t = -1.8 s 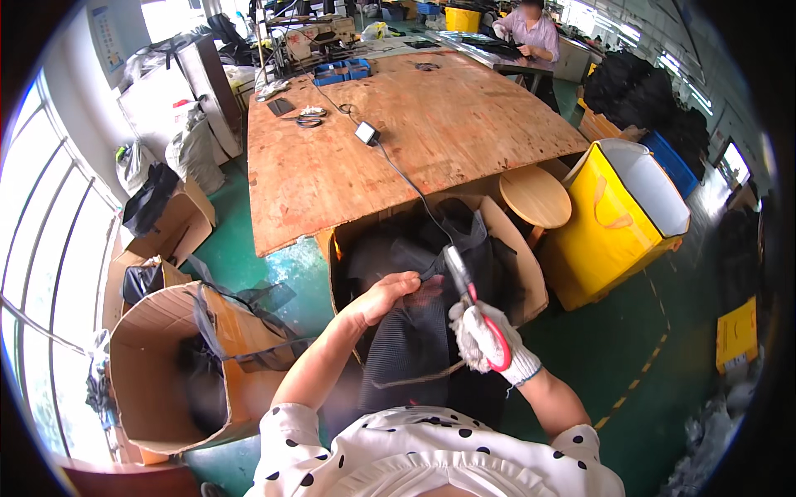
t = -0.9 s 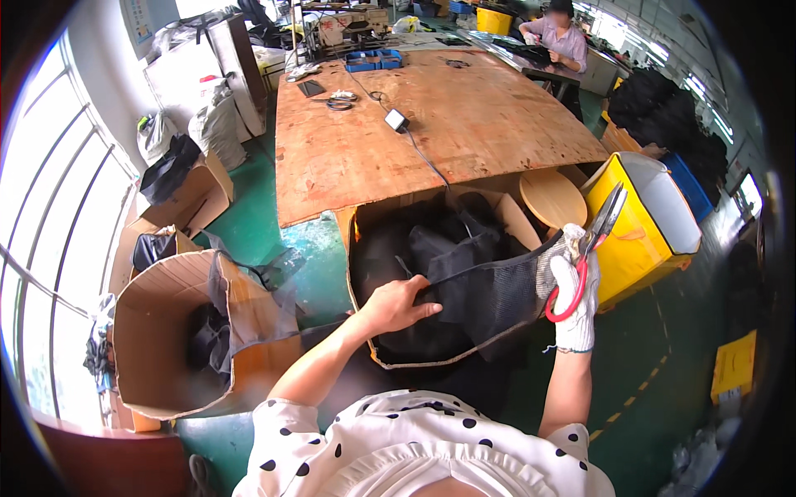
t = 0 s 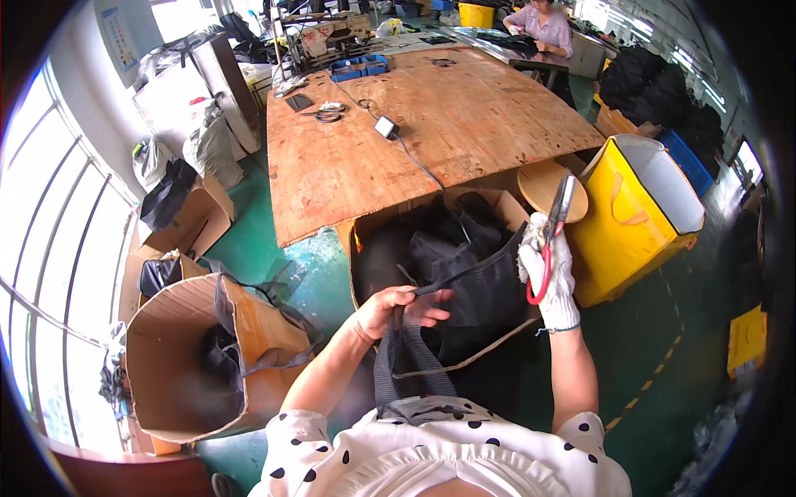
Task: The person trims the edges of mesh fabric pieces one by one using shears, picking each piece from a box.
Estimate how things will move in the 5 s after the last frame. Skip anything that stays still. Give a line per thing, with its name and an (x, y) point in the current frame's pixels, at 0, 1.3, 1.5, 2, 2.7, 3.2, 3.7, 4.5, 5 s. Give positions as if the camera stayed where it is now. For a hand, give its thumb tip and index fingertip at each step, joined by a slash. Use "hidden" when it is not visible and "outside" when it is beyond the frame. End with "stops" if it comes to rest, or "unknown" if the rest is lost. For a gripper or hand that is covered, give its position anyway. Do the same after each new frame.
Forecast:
red-handled shears: (550, 237) (462, 312) (460, 307) (492, 269) (564, 240) (573, 265) (470, 326) (481, 280) (555, 241)
black mesh fabric strip: (454, 304) (421, 329) (419, 328) (448, 315) (464, 308) (395, 312) (405, 319) (423, 318) (476, 308)
left hand: (412, 293)/(437, 292) (417, 286)/(438, 287) (414, 282)/(434, 284) (455, 284)/(461, 269) (420, 293)/(425, 305) (396, 268)/(426, 267) (410, 274)/(425, 274) (419, 276)/(431, 264) (443, 308)/(435, 290)
right hand: (540, 229)/(542, 232) (460, 315)/(448, 329) (461, 306)/(447, 319) (471, 277)/(477, 262) (541, 241)/(546, 243) (564, 251)/(561, 255) (469, 317)/(461, 335) (468, 288)/(464, 289) (552, 228)/(551, 239)

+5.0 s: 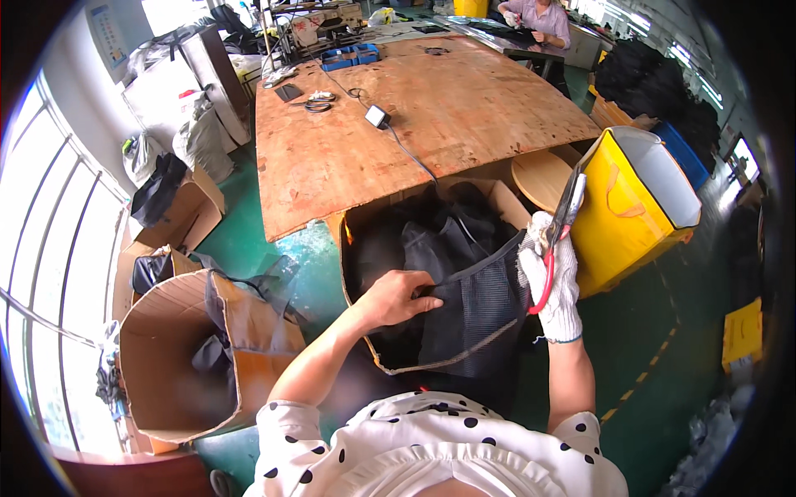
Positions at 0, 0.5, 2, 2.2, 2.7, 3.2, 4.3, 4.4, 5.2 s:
red-handled shears: (555, 236) (549, 237) (530, 319) (499, 325) (488, 310) (500, 285) (557, 241) (566, 242) (537, 246)
black mesh fabric strip: (473, 304) (453, 309) (431, 312) (422, 318) (428, 326) (436, 320) (472, 288) (484, 289) (460, 292)
left hand: (439, 304)/(430, 285) (422, 409)/(441, 370) (442, 266)/(463, 258) (435, 273)/(460, 265) (439, 284)/(458, 280) (440, 271)/(456, 258) (411, 279)/(400, 263) (407, 301)/(400, 289) (416, 287)/(416, 265)
right hand: (552, 222)/(551, 234) (559, 218)/(550, 224) (523, 301)/(516, 308) (501, 313)/(485, 322) (484, 311)/(471, 323) (496, 287)/(484, 297) (569, 224)/(563, 228) (572, 229)/(565, 232) (544, 234)/(544, 240)

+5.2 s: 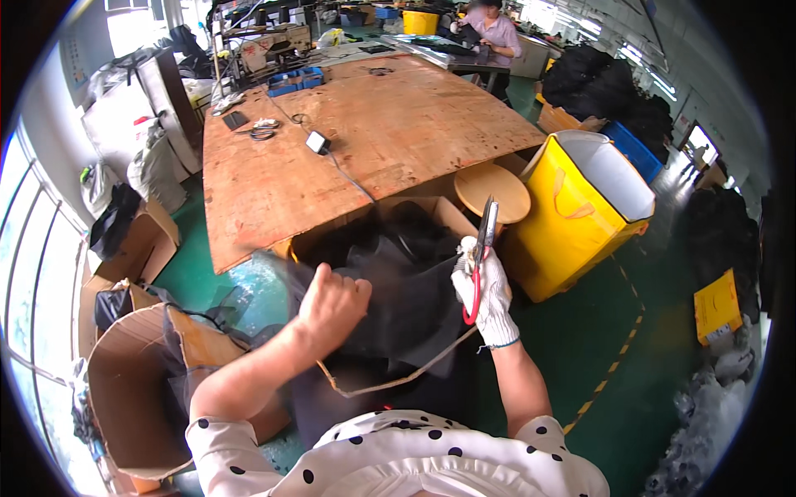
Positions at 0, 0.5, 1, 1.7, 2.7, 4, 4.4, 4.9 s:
red-handled shears: (480, 258) (507, 254) (508, 250) (463, 337) (443, 301) (474, 308) (470, 312) (465, 304)
black mesh fabric strip: (404, 311) (427, 315) (413, 328) (367, 339) (381, 344) (401, 341) (400, 345) (397, 338)
left hand: (360, 309)/(358, 288) (386, 325)/(384, 299) (366, 311)/(377, 316) (366, 285)/(395, 283) (381, 290)/(399, 281) (318, 147)/(310, 148) (306, 153)/(308, 145) (309, 148)/(310, 139)
right hand: (486, 246)/(486, 252) (502, 242)/(502, 245) (493, 250)/(496, 247) (459, 326)/(451, 335) (436, 299)/(426, 303) (471, 303)/(458, 319) (455, 316)/(457, 321) (439, 318)/(445, 305)

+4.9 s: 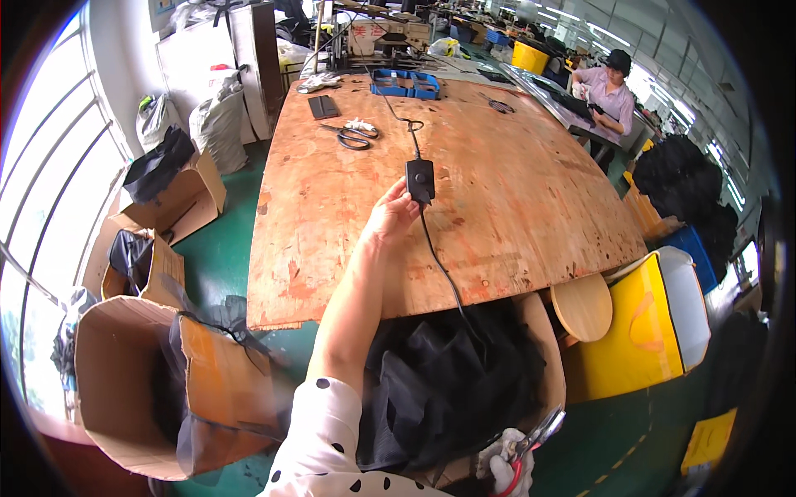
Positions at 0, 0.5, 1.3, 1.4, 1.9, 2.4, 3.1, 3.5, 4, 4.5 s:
red-handled shears: (525, 452) (525, 449) (535, 461) (541, 466) (532, 491) (511, 468) (499, 462) (505, 488) outside (548, 479)
black mesh fabric strip: (442, 462) (442, 462) (445, 464) (452, 469) (461, 485) (440, 478) (457, 460) outside outside outside
small black switch box on a cable: (420, 179) (420, 178) (409, 189) (412, 197) stops
left hand: (409, 190)/(412, 175) (408, 188)/(413, 175) (416, 221)/(415, 207) (447, 282)/(450, 273) (428, 436)/(458, 413) (408, 427)/(421, 398) (406, 409)/(417, 390) (406, 401)/(413, 386) (426, 493)/(424, 487) outside/(370, 491)
right hand: (494, 461)/(503, 442) (492, 459)/(504, 439) (499, 469)/(516, 448) (506, 473)/(525, 450) (531, 485)/(524, 488) (508, 460)/(501, 467) (505, 451)/(493, 447) (517, 483)/(500, 485) (547, 485)/(542, 490) (564, 458)/(559, 473)

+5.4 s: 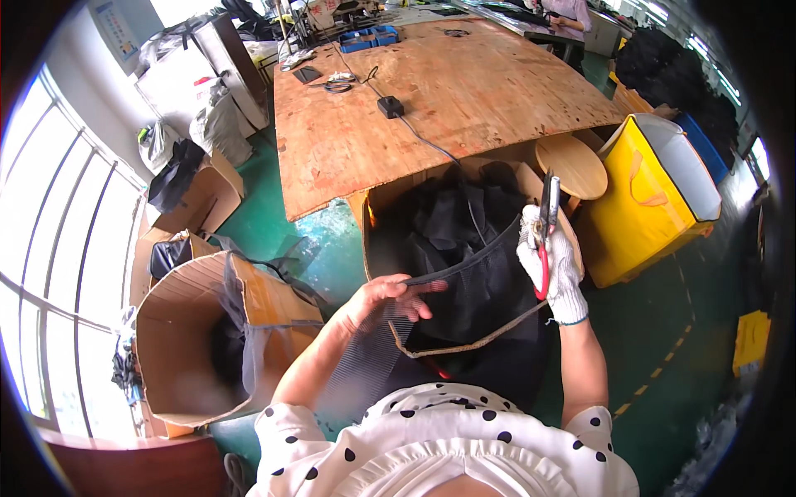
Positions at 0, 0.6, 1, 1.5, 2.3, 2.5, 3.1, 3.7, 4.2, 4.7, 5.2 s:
red-handled shears: (546, 235) (512, 319) (491, 314) (487, 294) (590, 231) (595, 231) (608, 257) (517, 324) (495, 316) (495, 301) (506, 281)
black mesh fabric strip: (442, 298) (421, 311) (422, 320) (433, 315) (484, 288) (485, 290) (429, 297) (435, 302) (429, 307) (431, 307) (441, 296)
left hand: (404, 287)/(429, 289) (439, 254)/(463, 252) (439, 263)/(460, 266) (443, 263)/(460, 265) (432, 287)/(429, 279) (435, 288)/(433, 285) (429, 263)/(452, 256) (437, 273)/(451, 270) (441, 280)/(453, 272) (447, 277)/(459, 262) (450, 256)/(452, 258)
right hand: (545, 209)/(545, 222) (511, 308)/(499, 320) (488, 310)/(474, 325) (484, 297)/(471, 309) (588, 211)/(584, 221) (595, 214)/(585, 219) (602, 247)/(601, 242) (524, 339)/(512, 351) (503, 312)/(490, 347) (507, 297)/(487, 332) (514, 276)/(492, 305)

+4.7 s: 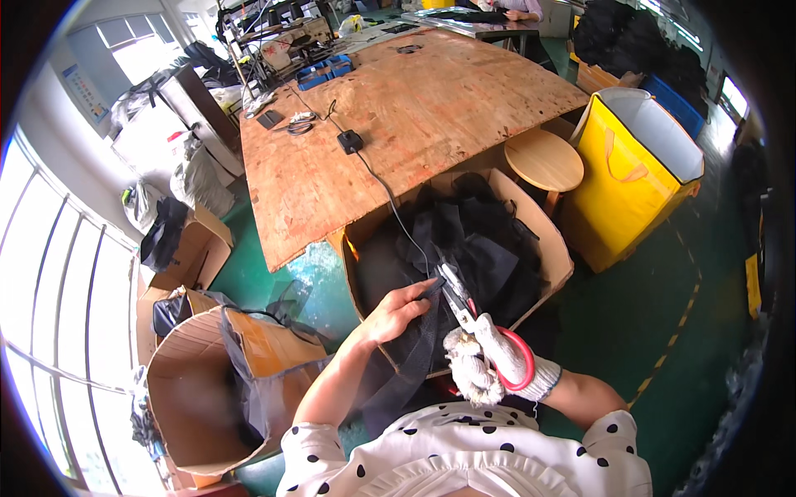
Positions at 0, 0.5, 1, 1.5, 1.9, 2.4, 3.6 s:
red-handled shears: (475, 323) (483, 301) (483, 323) (477, 324) (481, 320) (522, 259) (556, 232)
black mesh fabric strip: (417, 335) (425, 324) (418, 329) (417, 340) (415, 341) (452, 328) (429, 328)
left hand: (427, 305)/(439, 286) (426, 284)/(430, 284) (433, 291)/(422, 308) (440, 305)/(431, 319) (438, 302)/(429, 316) (434, 304)/(437, 301) (397, 304)/(406, 308)
right hand: (487, 317)/(472, 354) (491, 295)/(473, 327) (483, 322)/(465, 330) (476, 319)/(464, 329) (483, 313)/(471, 331) (512, 244)/(507, 248) (545, 227)/(544, 229)

